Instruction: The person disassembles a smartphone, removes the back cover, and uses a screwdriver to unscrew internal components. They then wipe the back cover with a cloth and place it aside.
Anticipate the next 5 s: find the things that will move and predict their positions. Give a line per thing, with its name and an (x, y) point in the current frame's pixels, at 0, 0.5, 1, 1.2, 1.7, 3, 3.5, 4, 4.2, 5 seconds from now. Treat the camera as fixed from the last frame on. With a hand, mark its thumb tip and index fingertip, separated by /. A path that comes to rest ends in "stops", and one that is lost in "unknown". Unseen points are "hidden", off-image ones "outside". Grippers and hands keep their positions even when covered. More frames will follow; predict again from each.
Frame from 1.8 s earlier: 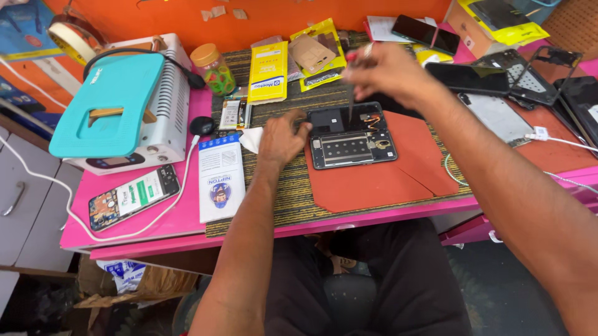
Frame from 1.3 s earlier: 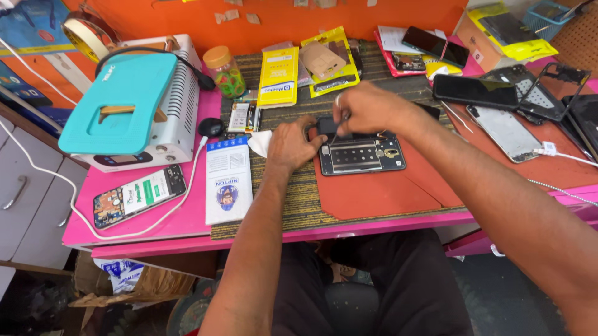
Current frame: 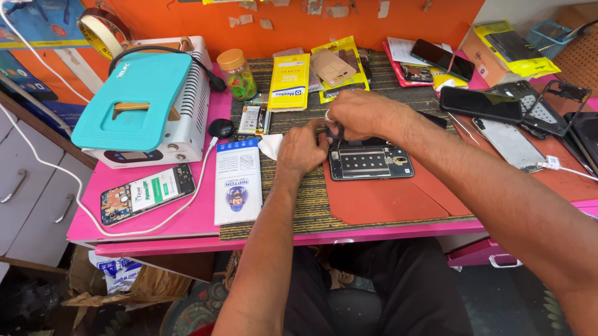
small screwdriver with red cap: (339, 136) hidden hidden hidden hidden (398, 113) (389, 115) (380, 116) (367, 122) (344, 127)
left hand: (325, 138)/(321, 125) (318, 133)/(320, 128) (321, 138)/(323, 136) (326, 144)/(325, 140) (331, 145)/(329, 142) (333, 153)/(334, 149) (344, 144)/(334, 140) (333, 133)/(337, 128) (331, 138)/(336, 132) (331, 143)/(337, 139)
right hand: (345, 137)/(342, 130) (335, 133)/(345, 127) (343, 140)/(341, 120) (339, 132)/(340, 109) (340, 138)/(337, 122) (390, 106)/(388, 107) (378, 109)/(379, 111) (382, 109)/(383, 102) (365, 119)/(383, 102) (343, 125)/(354, 106)

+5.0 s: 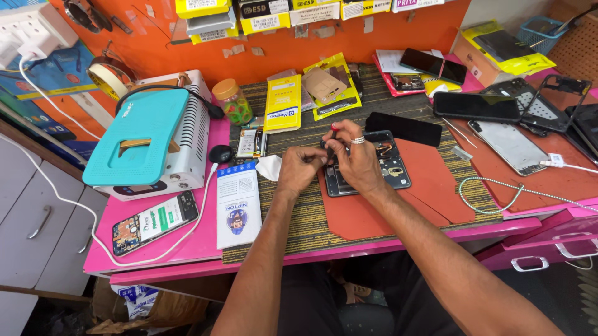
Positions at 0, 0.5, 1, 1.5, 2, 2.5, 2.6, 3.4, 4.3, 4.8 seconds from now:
small screwdriver with red cap: (331, 143) (332, 145) (328, 146) (324, 144) (324, 147) (324, 138) (324, 138) (326, 136) (347, 147) (347, 149)
right hand: (331, 141)/(338, 122) (334, 140)/(337, 123) (331, 142)/(331, 125) (328, 148)/(324, 127) (325, 149)/(324, 127) (326, 145)/(323, 120) (321, 147)/(323, 122) (324, 143)/(324, 117) (342, 157)/(355, 130) (343, 158)/(353, 133)

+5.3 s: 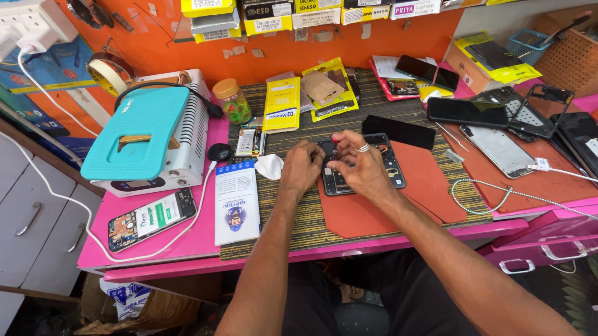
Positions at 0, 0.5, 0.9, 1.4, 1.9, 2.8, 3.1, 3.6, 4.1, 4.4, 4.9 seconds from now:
small screwdriver with red cap: (335, 151) (333, 151) (334, 150) (336, 146) (337, 148) (370, 135) (368, 139) (368, 139) (366, 139) (371, 139) (367, 141)
left hand: (321, 154)/(320, 153) (319, 156)/(320, 154) (316, 161)/(319, 156) (326, 176)/(329, 170) (327, 175)/(329, 170) (335, 177)/(330, 176) (337, 180)/(330, 171) (336, 179)/(331, 169) (340, 154)/(336, 148) (295, 156)/(295, 154) (209, 198)/(185, 199)
right hand: (329, 165)/(336, 136) (328, 164)/(336, 134) (333, 161)/(335, 132) (333, 157)/(337, 130) (330, 160)/(339, 131) (365, 139)/(389, 115) (366, 142)/(388, 118) (366, 140)/(387, 118) (364, 142)/(385, 118) (368, 142)/(390, 117) (365, 143)/(386, 119)

